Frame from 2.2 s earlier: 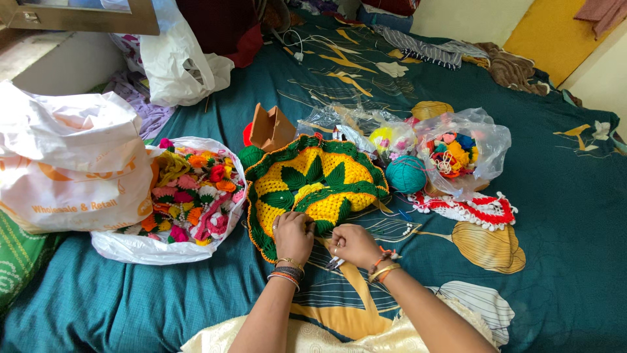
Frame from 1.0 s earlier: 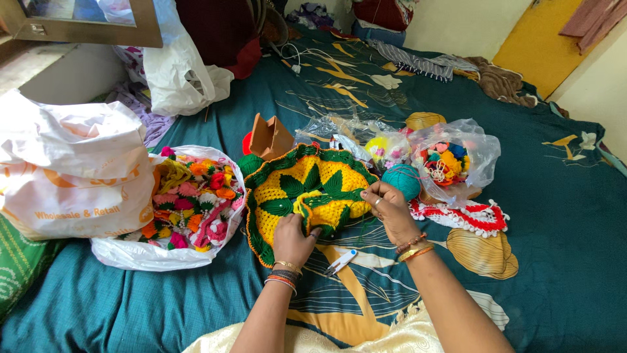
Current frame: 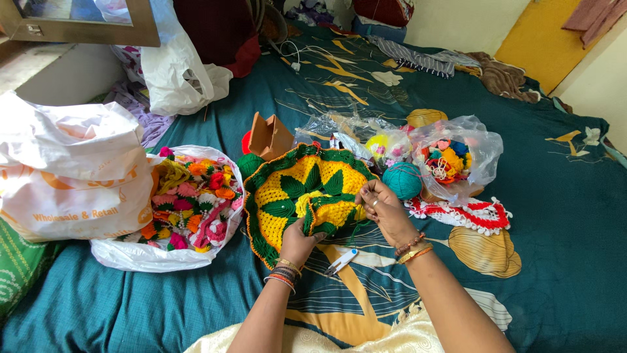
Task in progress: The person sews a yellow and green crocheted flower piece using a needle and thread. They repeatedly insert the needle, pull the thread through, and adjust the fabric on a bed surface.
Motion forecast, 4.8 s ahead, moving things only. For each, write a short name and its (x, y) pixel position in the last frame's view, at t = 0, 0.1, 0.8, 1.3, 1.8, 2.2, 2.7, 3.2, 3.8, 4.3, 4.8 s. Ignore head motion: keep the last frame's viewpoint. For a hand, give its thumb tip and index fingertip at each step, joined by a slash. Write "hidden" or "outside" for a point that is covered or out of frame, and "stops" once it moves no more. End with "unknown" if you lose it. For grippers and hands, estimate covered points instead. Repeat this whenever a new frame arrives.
sewing needle with thread: (359, 195) (359, 193) (407, 169) (323, 232) (326, 231) (329, 230) (329, 231) (327, 224) (323, 236) stops
left hand: (324, 236)/(314, 220) (324, 234)/(310, 217) (317, 231)/(309, 218) (319, 232)/(309, 223) (320, 231)/(311, 221) (314, 219)/(299, 212) (321, 242)/(324, 229) (320, 238)/(318, 229) stops
right hand: (365, 191)/(363, 194) (365, 190)/(364, 193) (402, 170)/(406, 170) (323, 241)/(328, 234) (327, 243)/(331, 237) (330, 244)/(334, 237) (330, 238)/(334, 234) (337, 231)/(328, 225) (326, 243)/(325, 241) stops

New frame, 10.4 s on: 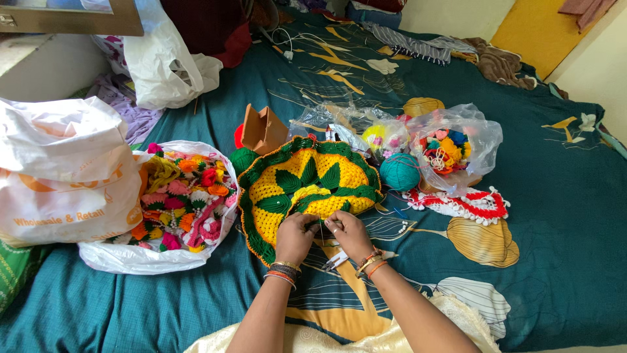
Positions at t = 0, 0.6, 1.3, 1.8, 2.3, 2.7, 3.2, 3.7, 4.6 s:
sewing needle with thread: (321, 227) (321, 210) (319, 216) (345, 158) (328, 205) (331, 199) (431, 138) (324, 220) (370, 154)
right hand: (326, 224)/(329, 226) (322, 208)/(328, 209) (324, 216)/(329, 216) (347, 162)/(345, 164) (330, 214)/(331, 211) (331, 208)/(333, 207) (436, 141)/(437, 135) (326, 225)/(329, 219) (367, 160)/(371, 162)

